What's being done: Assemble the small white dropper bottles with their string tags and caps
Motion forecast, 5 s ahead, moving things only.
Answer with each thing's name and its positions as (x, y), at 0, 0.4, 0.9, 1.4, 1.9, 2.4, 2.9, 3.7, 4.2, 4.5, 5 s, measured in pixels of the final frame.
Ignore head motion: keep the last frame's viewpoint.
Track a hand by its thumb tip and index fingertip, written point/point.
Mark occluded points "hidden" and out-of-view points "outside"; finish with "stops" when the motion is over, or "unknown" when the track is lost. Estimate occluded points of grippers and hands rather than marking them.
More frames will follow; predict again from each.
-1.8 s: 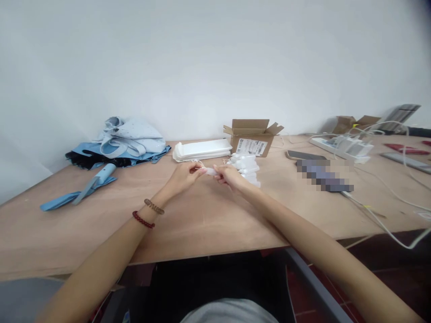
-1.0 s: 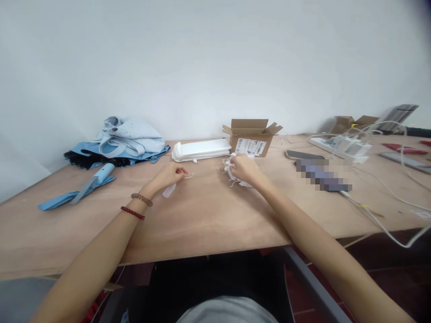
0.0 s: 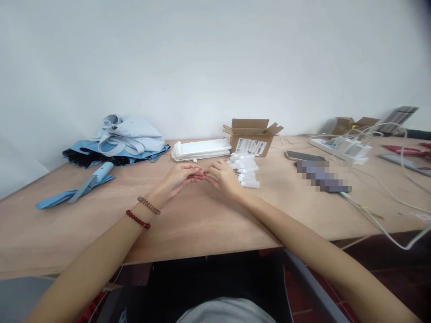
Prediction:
small translucent dropper bottle with tether: (167, 191) (167, 191) (180, 188) (199, 179) (202, 176) (199, 174) (201, 168) (203, 174) (206, 180) stops
left hand: (202, 170)/(203, 171) (189, 173)/(181, 177) (192, 186)/(181, 188) (208, 179)/(202, 175) (208, 176)/(208, 173) (205, 170)/(208, 170) (206, 168)/(201, 166) (210, 178)/(205, 169) (211, 181)/(207, 172) (210, 184)/(208, 174) (214, 190)/(212, 178)
right hand: (204, 176)/(203, 176) (210, 176)/(209, 176) (210, 175)/(208, 176) (207, 174)/(205, 175) (209, 176)/(203, 173) (210, 176)/(198, 168) (208, 168)/(206, 165) (207, 171)/(203, 169) (204, 175)/(202, 174) (205, 177)/(204, 176) (208, 178)/(206, 179)

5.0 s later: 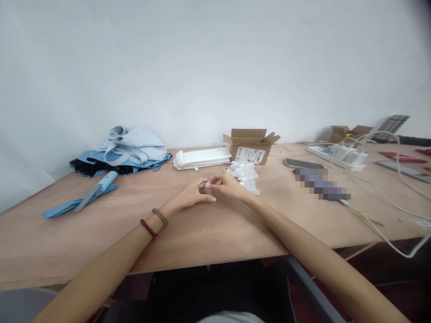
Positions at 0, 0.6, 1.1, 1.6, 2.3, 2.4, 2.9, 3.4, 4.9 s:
small white bottle cap: (196, 169) (200, 175) (204, 181) (205, 180) (205, 180) stops
left hand: (216, 198)/(214, 186) (197, 172)/(200, 174) (208, 180)/(205, 181) (208, 181)/(207, 181) (205, 182)/(208, 181) (204, 182)/(207, 181) (204, 183)/(201, 189) (205, 180)/(200, 189) (206, 179)/(204, 183)
right hand: (210, 186)/(208, 187) (210, 186)/(208, 187) (210, 185)/(208, 187) (208, 185)/(206, 188) (207, 194)/(211, 194) (206, 194)/(211, 194) (208, 193)/(210, 194) (211, 186)/(206, 182) (211, 176)/(214, 187)

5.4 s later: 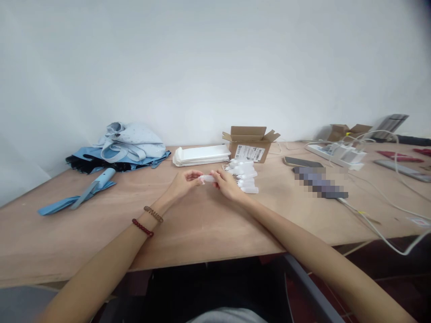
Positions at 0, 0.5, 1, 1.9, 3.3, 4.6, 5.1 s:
left hand: (206, 180)/(204, 177) (203, 173)/(202, 185) (206, 181)/(206, 183) (204, 176)/(202, 182) (205, 177)/(201, 188) (199, 173)/(197, 178) (199, 172)/(198, 178)

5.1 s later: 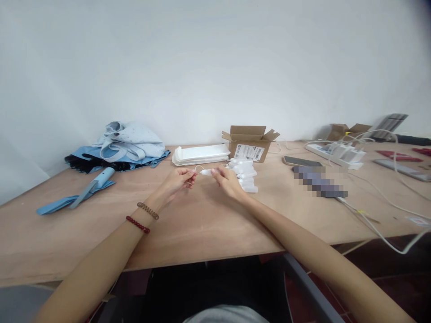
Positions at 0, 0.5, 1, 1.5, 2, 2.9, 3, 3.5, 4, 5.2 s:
small translucent dropper bottle with tether: (207, 172) (208, 172) (208, 173) (208, 176) (206, 177) (207, 178) (200, 173) (193, 173) (193, 175) (190, 168)
small translucent dropper bottle with tether: hidden hidden hidden hidden hidden hidden hidden (220, 174) (218, 177) (206, 181)
small white bottle cap: (203, 172) (204, 172) (203, 173) (203, 176) (201, 177) (202, 178) (193, 173) (186, 173) (187, 175) (185, 167)
left hand: (199, 172)/(197, 177) (199, 172)/(197, 178) (199, 173)/(196, 179) (200, 174)/(196, 181) (200, 174)/(197, 182) (199, 175)/(197, 182) (191, 171)/(190, 178) (181, 173)/(182, 175) (185, 176)/(184, 177) (203, 177)/(202, 184)
right hand: (212, 170)/(217, 180) (213, 170)/(217, 180) (212, 171)/(217, 180) (210, 175)/(213, 181) (209, 178)/(213, 183) (211, 177)/(213, 178) (214, 176)/(214, 175) (223, 175)/(221, 171) (223, 177)/(218, 176) (212, 182)/(205, 177)

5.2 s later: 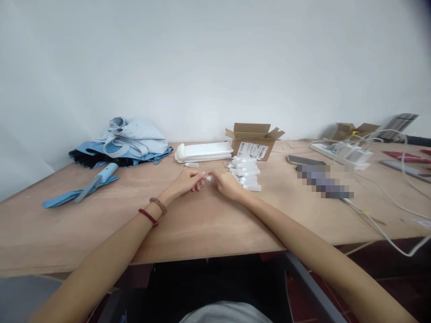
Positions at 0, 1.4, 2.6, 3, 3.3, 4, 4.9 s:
left hand: (206, 174)/(205, 181) (204, 179)/(203, 183) (205, 180)/(204, 184) (206, 180)/(205, 185) (206, 180)/(205, 185) (207, 185)/(206, 191) (206, 181)/(204, 182)
right hand: (214, 179)/(208, 175) (212, 176)/(210, 178) (212, 178)/(210, 180) (212, 177)/(209, 179) (212, 178)/(210, 181) (211, 182)/(208, 184) (211, 178)/(207, 180)

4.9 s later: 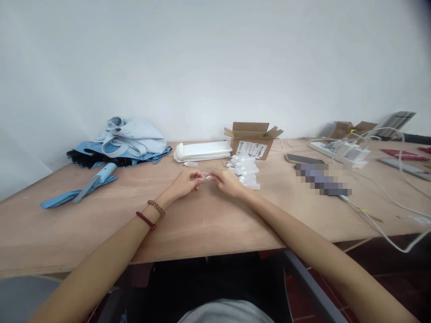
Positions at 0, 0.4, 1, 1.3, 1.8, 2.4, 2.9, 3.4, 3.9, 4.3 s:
small translucent dropper bottle with tether: (209, 177) (209, 176) (210, 176) (209, 179) (198, 172) (190, 172) (192, 173) (189, 169) (187, 166) (187, 165)
left hand: (206, 180)/(203, 181) (203, 179)/(201, 181) (202, 178)/(200, 178) (206, 181)/(203, 182) (189, 174)/(187, 175) (182, 170)/(180, 165) (190, 173)/(193, 169) (185, 173)/(191, 173) stops
right hand: (210, 177)/(207, 179) (209, 176)/(206, 178) (211, 177)/(209, 178) (209, 179)/(207, 180) (225, 170)/(223, 167) (228, 174)/(227, 169) (237, 160)/(235, 162) (226, 173)/(229, 171) (229, 174)/(230, 172) (229, 176)/(229, 175)

